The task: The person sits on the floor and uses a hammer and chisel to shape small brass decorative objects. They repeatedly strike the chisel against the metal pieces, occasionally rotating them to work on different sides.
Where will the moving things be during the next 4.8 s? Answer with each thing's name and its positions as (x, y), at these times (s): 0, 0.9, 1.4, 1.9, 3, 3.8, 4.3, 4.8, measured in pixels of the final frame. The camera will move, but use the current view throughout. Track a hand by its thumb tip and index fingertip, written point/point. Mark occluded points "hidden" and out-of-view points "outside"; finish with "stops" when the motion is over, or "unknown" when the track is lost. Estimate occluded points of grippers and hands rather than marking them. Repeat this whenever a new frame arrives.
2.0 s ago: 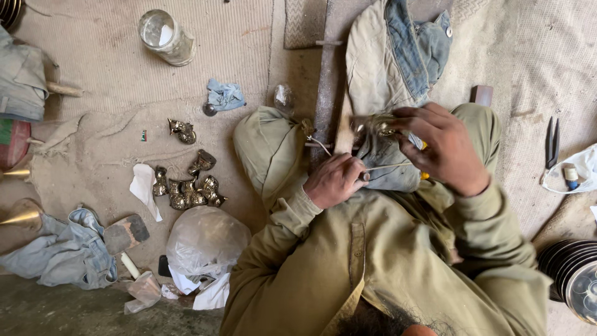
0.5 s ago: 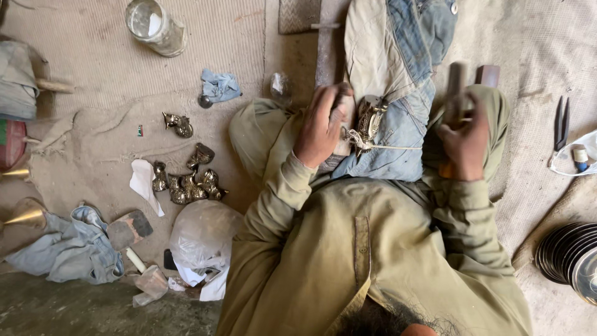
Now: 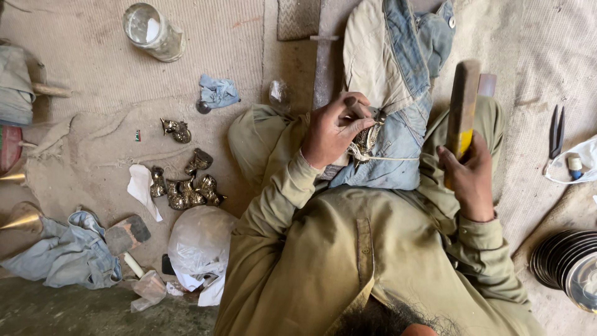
wooden mallet stick with yellow grip: (460, 126) (466, 125) (476, 123) (458, 127) (468, 123) (469, 117) (460, 125) (477, 133)
dark metal chisel: (356, 108) (380, 110) (379, 114) (377, 113) (371, 115) (374, 114) (378, 119) (373, 122)
left hand: (370, 122)/(365, 106) (382, 128)/(384, 109) (383, 128)/(383, 107) (382, 127)/(380, 98) (376, 127)/(377, 106) (378, 129)/(379, 102) (380, 133)/(381, 110) (379, 134)/(378, 111)
right hand: (440, 151)/(452, 145) (489, 146)/(485, 116) (500, 135)/(484, 112) (490, 143)/(488, 106) (477, 142)/(478, 101) (488, 129)/(477, 102) (491, 140)/(485, 105) (480, 145)/(476, 105)

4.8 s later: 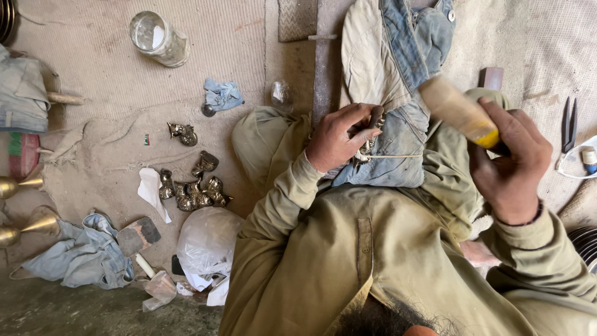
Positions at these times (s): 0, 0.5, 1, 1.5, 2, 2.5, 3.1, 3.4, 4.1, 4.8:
wooden mallet stick with yellow grip: (478, 128) (457, 124) (457, 124) (471, 128) (450, 136) (454, 142) (416, 152) (423, 155) (445, 160) (449, 152)
dark metal chisel: (374, 119) (377, 121) (373, 123) (372, 127) (368, 129) (354, 129) (369, 122) (357, 146) (371, 150) (371, 141)
knotted white cord: (366, 156) (366, 156) (366, 156) (366, 156) (366, 156) (366, 156) (373, 128) (373, 137) stops
left hand: (379, 130)/(378, 108) (380, 133)/(382, 108) (376, 135)/(376, 115) (374, 138)/(372, 118) (374, 139)/(372, 122) (364, 143)/(365, 127) (361, 125)/(368, 113) (368, 155)/(368, 139) (377, 160)/(387, 136) (375, 158)/(377, 132)
right hand: (481, 140)/(476, 99) (476, 131)/(469, 104) (486, 136)/(474, 110) (482, 139)/(476, 111) (481, 143)/(465, 113) (480, 157)/(472, 127) (393, 168)/(403, 148) (407, 173)/(417, 146) (466, 166)/(455, 150) (473, 165)/(461, 144)

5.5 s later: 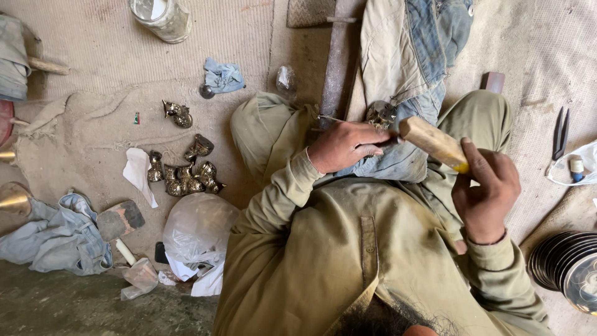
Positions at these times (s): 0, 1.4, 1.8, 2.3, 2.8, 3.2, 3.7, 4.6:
wooden mallet stick with yellow grip: (454, 157) (474, 161) (468, 159) (456, 157) (445, 155) (462, 162) (443, 157) (457, 160)
dark metal chisel: (387, 142) (384, 144) (380, 141) (375, 144) (372, 148) (374, 148) (368, 150) (373, 114)
knotted white cord: (378, 125) (378, 125) (378, 125) (378, 125) (378, 125) (378, 125) (378, 125) (390, 130)
left hand: (382, 155)/(393, 134) (379, 157)/(392, 137) (378, 155)/(389, 133) (378, 154)/(385, 133) (377, 156)/(389, 136) (374, 155)/(381, 136) (373, 159)/(384, 141) (393, 136)/(374, 116)
right hand: (470, 175)/(468, 148) (466, 156)/(486, 135) (471, 159)/(480, 136) (472, 168)/(464, 139) (466, 161)/(453, 138) (459, 160)/(471, 136) (463, 162)/(450, 142) (439, 185)/(468, 153)

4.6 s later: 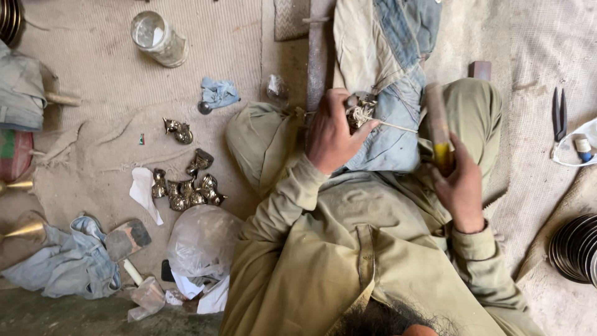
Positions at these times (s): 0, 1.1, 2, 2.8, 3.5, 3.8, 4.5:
wooden mallet stick with yellow grip: (440, 140) (432, 151) (454, 145) (465, 77) (464, 71) (460, 75) (457, 82)
dark metal chisel: (348, 103) (342, 76) (354, 92) (355, 75) (357, 75) (351, 82) (348, 87)
engraved brass figurine: (360, 111) (366, 124) (382, 131) stops
left hand: (371, 121)/(348, 104) (363, 92)/(346, 78) (365, 99)/(357, 81) (365, 88)/(356, 59) (368, 91)/(358, 62) (366, 91)/(353, 75) (363, 92)/(350, 78)
right hand: (428, 168)/(450, 132) (422, 174)/(444, 141) (435, 162)/(461, 128) (496, 83)/(463, 60) (499, 74)/(469, 54) (494, 74)/(458, 60) (466, 82)/(443, 60)

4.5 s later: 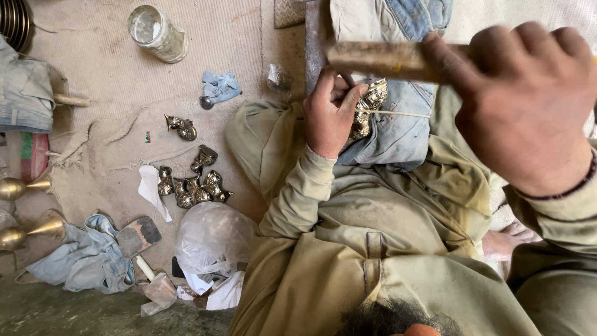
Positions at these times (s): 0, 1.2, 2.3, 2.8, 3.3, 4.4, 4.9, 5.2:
wooden mallet stick with yellow grip: (457, 63) (461, 90) (467, 112) (477, 124) (484, 125) (428, 112) (432, 117) (450, 132)
dark metal chisel: (348, 81) hidden hidden hidden (341, 121) (345, 83) (359, 77) (366, 66)
engraved brass figurine: (367, 108) (367, 108) (367, 108) (367, 108) (367, 108) (367, 119) (374, 112) (376, 119)
left hand: (363, 86)/(349, 72) (363, 95)/(354, 83) (360, 103)/(356, 90) (360, 110)/(353, 92) (365, 115)/(362, 97) (357, 95)/(355, 90) (362, 94)/(363, 80) (376, 86)/(375, 67)
right hand: (467, 62)/(439, 41) (456, 91)/(440, 64) (472, 108)/(462, 75) (501, 120)/(479, 91) (481, 128)/(477, 102) (397, 136)/(413, 98) (401, 144)/(411, 102) (420, 152)/(426, 121)

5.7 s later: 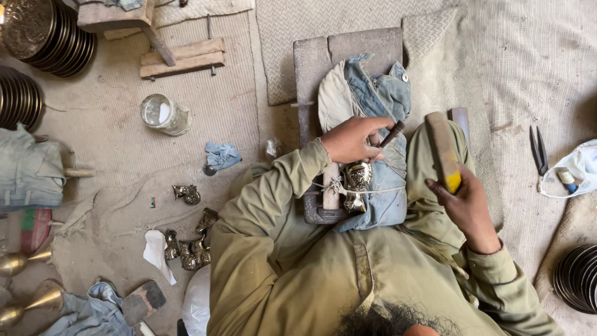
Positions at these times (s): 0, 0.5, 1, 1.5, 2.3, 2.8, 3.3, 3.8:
wooden mallet stick with yellow grip: (449, 168) (468, 150) (466, 149) (467, 144) (471, 136) (465, 132) (463, 129) (473, 121)
dark metal chisel: (389, 137) (393, 140) (396, 140) (398, 138) (390, 136) (385, 138) (384, 139) (377, 141)
left hand: (382, 159)/(393, 122) (384, 160)/(396, 129) (387, 159)/(400, 128) (388, 158)/(400, 128) (386, 158)/(397, 129) (383, 160)/(395, 136) (379, 160)/(390, 132) (376, 161)/(386, 140)
right hand: (426, 182)/(433, 172) (441, 163)/(450, 152) (448, 158)/(459, 146) (456, 156)/(467, 147) (460, 145)/(473, 134) (460, 141)/(465, 134) (450, 133)/(463, 127) (457, 133)/(459, 124)

